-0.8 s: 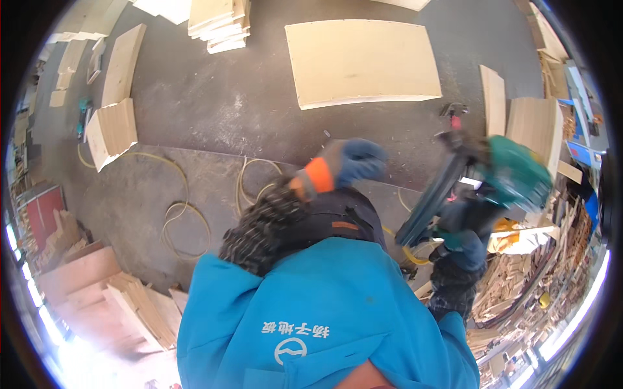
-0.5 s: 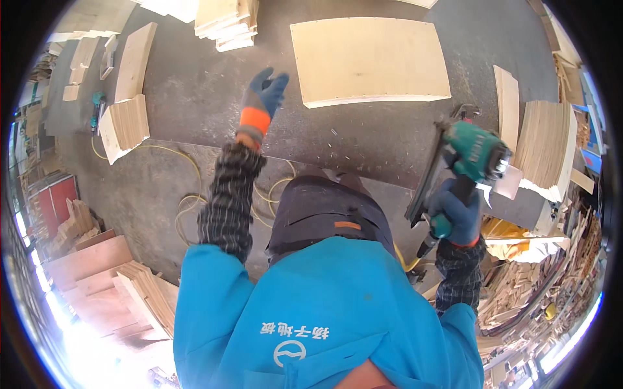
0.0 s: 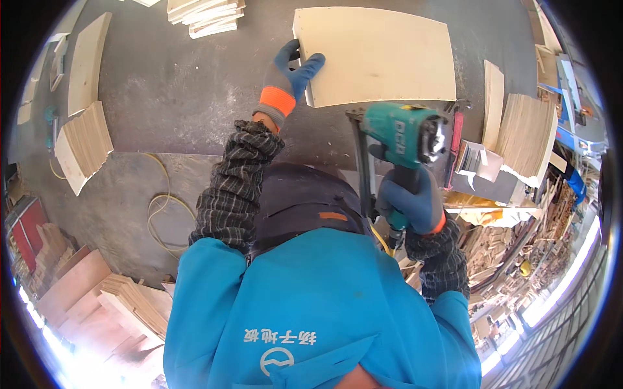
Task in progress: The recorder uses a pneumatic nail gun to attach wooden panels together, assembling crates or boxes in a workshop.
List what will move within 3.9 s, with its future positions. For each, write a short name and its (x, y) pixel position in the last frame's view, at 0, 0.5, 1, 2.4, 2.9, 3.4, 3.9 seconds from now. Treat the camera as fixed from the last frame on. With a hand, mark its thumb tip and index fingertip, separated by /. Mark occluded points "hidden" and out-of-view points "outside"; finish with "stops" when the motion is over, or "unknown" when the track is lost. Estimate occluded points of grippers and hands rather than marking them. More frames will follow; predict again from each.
teal pneumatic nail gun: (394, 151) (363, 133) (362, 134) (383, 134) (417, 147) stops
light plywood box: (376, 55) (374, 53) (373, 53) (374, 54) (379, 57) (393, 53) (389, 48)
left hand: (322, 56)/(303, 45) (329, 60)/(304, 46) (330, 59)/(302, 45) (327, 58)/(302, 44) (320, 84)/(297, 65) (306, 74)/(302, 63) (331, 80)/(307, 60)
right hand: (386, 189)/(385, 190) (361, 168)/(359, 159) (358, 169)/(362, 168) (377, 165)/(372, 143) (412, 162)/(426, 147) (446, 161)/(459, 159) (446, 160)/(456, 152)

